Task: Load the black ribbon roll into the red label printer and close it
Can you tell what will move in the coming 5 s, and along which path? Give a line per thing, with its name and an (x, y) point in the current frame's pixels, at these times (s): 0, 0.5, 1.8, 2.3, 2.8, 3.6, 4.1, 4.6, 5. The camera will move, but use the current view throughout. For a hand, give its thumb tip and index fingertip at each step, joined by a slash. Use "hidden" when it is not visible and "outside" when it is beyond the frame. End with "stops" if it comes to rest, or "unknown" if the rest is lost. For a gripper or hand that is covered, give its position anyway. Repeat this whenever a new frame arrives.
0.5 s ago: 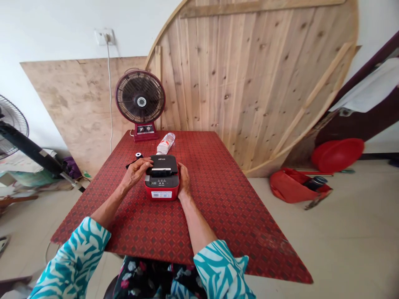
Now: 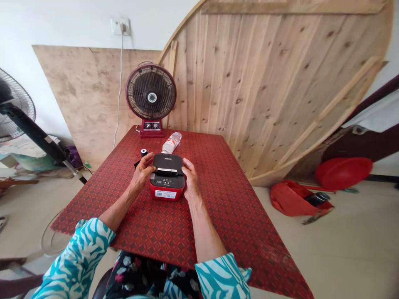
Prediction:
black ribbon roll: (166, 172) (166, 172) (166, 172) (166, 172) (166, 172) (166, 172) (169, 170) (171, 167) (138, 147)
left hand: (155, 167)/(154, 154) (161, 171)/(163, 165) (156, 167)/(154, 157) (153, 171)/(156, 161) (151, 176)/(155, 161) (151, 172)/(154, 162) (167, 172)/(171, 170) (168, 171)/(175, 167) (138, 149)/(136, 142)

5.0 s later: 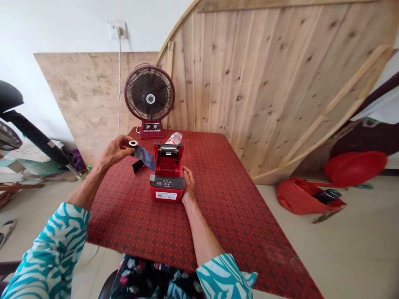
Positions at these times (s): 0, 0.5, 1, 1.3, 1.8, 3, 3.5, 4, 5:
black ribbon roll: (135, 149) (133, 160) stops
black ribbon roll: (140, 162) (140, 162) (145, 156) (141, 150) (169, 167) (170, 174) (168, 174) stops
left hand: (137, 151)/(136, 144) (136, 159)/(134, 154) (142, 156)/(145, 153) (141, 152)/(140, 148) (169, 172)/(170, 167) (165, 175)/(168, 176) (165, 186)/(166, 187) (162, 193)/(166, 189) (156, 169)/(154, 159)
right hand: (184, 171)/(182, 167) (185, 170)/(182, 167) (184, 170)/(182, 168) (184, 170)/(182, 167) (184, 170)/(181, 166) (184, 171)/(181, 167) (184, 170)/(181, 166) (186, 152)/(179, 156) (181, 168)/(183, 160)

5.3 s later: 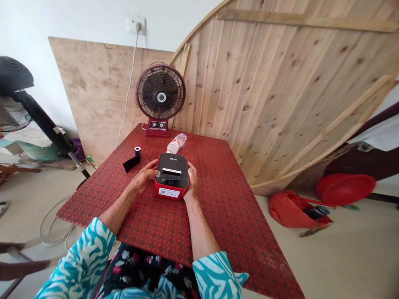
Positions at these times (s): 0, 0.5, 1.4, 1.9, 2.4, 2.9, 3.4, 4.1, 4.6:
black ribbon roll: (138, 154) (138, 154) (138, 154) (138, 154) (138, 154) (138, 154) (137, 153) (136, 153) (133, 147)
black ribbon roll: (172, 171) (172, 171) (172, 171) (171, 167) (169, 167) (156, 145) (152, 155) stops
left hand: (158, 172)/(160, 160) (157, 173)/(160, 159) (157, 172)/(159, 158) (174, 165)/(179, 165) (170, 171)/(175, 169) (154, 148)/(157, 140) (150, 155)/(152, 151) (138, 155)/(139, 146) (135, 144)/(135, 142)

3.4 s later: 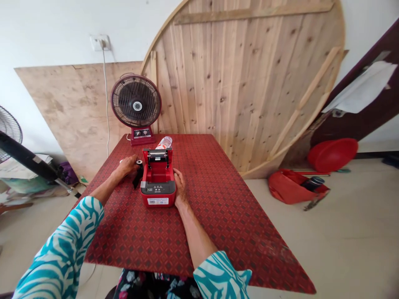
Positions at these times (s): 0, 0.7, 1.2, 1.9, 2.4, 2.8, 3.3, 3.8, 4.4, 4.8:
black ribbon roll: (123, 168) (124, 168) (118, 163) (158, 172) (159, 176) stops
left hand: (137, 167)/(140, 162) (125, 169)/(125, 160) (118, 159)/(120, 157) (157, 176)/(162, 172) (158, 172)/(160, 170) (154, 183)/(157, 181) (155, 194)/(157, 195) (154, 202)/(158, 199) (149, 198)/(153, 191) (146, 175)/(146, 167)
right hand: (175, 174)/(172, 170) (175, 174)/(172, 170) (175, 173)/(172, 169) (174, 173)/(172, 168) (174, 173)/(171, 168) (175, 174)/(171, 169) (175, 175)/(172, 170) (177, 161)/(175, 156) (172, 172)/(172, 167) (172, 172)/(173, 166)

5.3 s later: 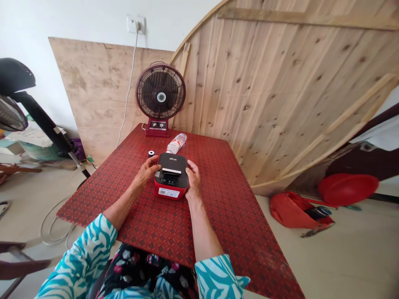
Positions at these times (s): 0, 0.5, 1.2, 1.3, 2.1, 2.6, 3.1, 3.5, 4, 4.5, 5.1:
black ribbon roll: (173, 171) (173, 171) (173, 171) (173, 171) (173, 171) (172, 167) (175, 161) (139, 153) (140, 157) stops
black ribbon roll: (151, 154) (151, 154) (151, 154) (151, 154) (151, 154) (151, 154) (151, 154) (151, 154) (151, 154) (148, 147) (173, 165)
left hand: (162, 166)/(160, 157) (156, 173)/(161, 159) (157, 174)/(161, 158) (157, 173)/(160, 158) (161, 165)/(161, 155) (172, 169)/(173, 172) (169, 163)/(176, 158) (139, 153)/(137, 147) (146, 152)/(147, 148) (148, 148)/(146, 144) (172, 169)/(174, 163)

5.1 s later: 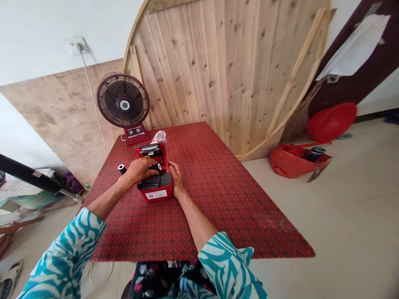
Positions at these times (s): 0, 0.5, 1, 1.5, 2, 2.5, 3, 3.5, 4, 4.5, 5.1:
left hand: (156, 172)/(157, 165) (154, 172)/(159, 172) (154, 174)/(158, 171) (155, 177)/(158, 173) (153, 177)/(156, 178) (154, 186)/(157, 186) (139, 175)/(144, 171) (143, 175)/(141, 162) (141, 181)/(142, 169) stops
right hand: (170, 166)/(167, 162) (170, 166)/(167, 162) (170, 167)/(167, 162) (170, 166)/(167, 162) (171, 167)/(168, 163) (168, 143)/(162, 148) (167, 166)/(167, 161) (167, 167)/(167, 160) (172, 168)/(170, 162) (172, 169)/(169, 165) (171, 168)/(169, 165)

